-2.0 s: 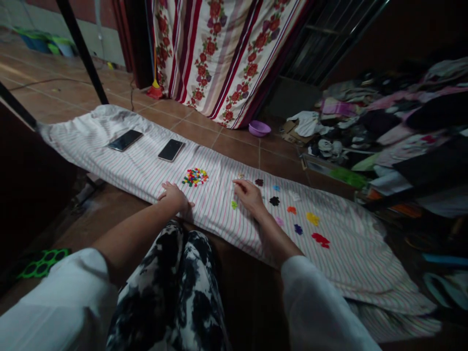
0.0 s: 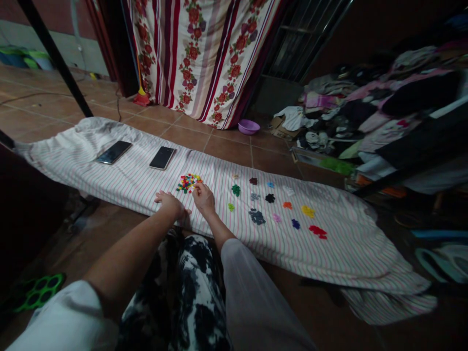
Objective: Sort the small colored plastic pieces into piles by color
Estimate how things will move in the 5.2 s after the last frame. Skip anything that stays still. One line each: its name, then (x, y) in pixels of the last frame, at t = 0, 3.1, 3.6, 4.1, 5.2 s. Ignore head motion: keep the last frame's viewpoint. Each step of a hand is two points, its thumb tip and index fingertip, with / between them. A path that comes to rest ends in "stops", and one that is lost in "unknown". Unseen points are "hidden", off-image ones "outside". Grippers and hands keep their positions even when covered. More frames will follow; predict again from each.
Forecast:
right hand: (197, 190)/(192, 187) (323, 228)/(319, 224) (320, 226)/(315, 220) (274, 203)/(265, 196) (181, 191)/(180, 191)

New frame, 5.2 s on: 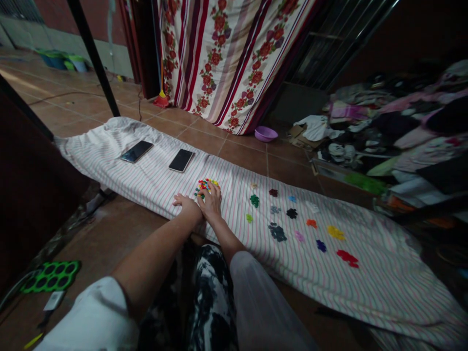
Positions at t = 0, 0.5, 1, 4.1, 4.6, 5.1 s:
small yellow plastic piece: hidden hidden (218, 189) (346, 235) hidden hidden
right hand: (199, 196)/(198, 196) (205, 193)/(204, 192) (222, 191)/(220, 190) (351, 239)/(343, 233) (289, 217)/(280, 211) (224, 204)/(218, 197)

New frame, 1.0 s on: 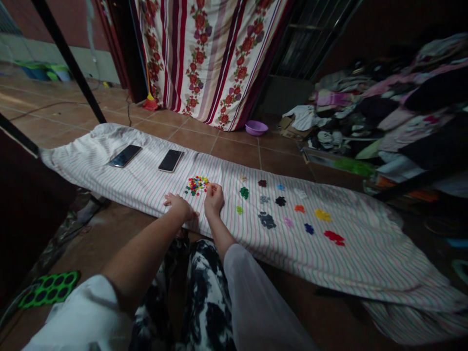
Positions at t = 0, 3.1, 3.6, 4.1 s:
small yellow plastic piece: (207, 185) (331, 217) hidden hidden
right hand: (210, 187)/(209, 186) (335, 220)/(328, 215) (275, 205)/(268, 201) (214, 199)/(208, 193)

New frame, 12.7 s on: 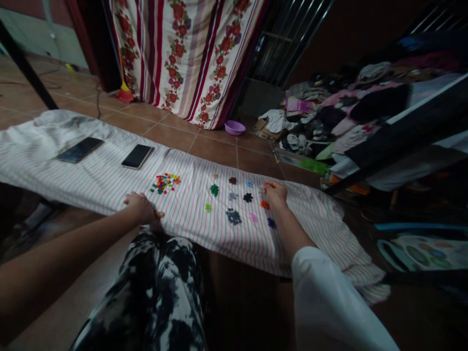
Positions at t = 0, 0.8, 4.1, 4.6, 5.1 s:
right hand: (264, 185)/(262, 183) (173, 191)/(173, 184) (301, 235)/(302, 231) (300, 236)/(297, 231) (306, 231)/(308, 229)

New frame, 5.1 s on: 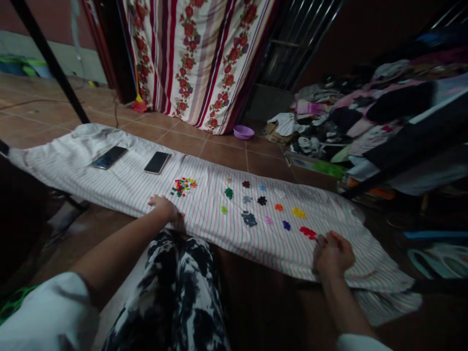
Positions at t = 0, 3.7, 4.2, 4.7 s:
right hand: (326, 234)/(328, 233) (322, 232)/(325, 229) (205, 200)/(202, 197) (184, 194)/(179, 190)

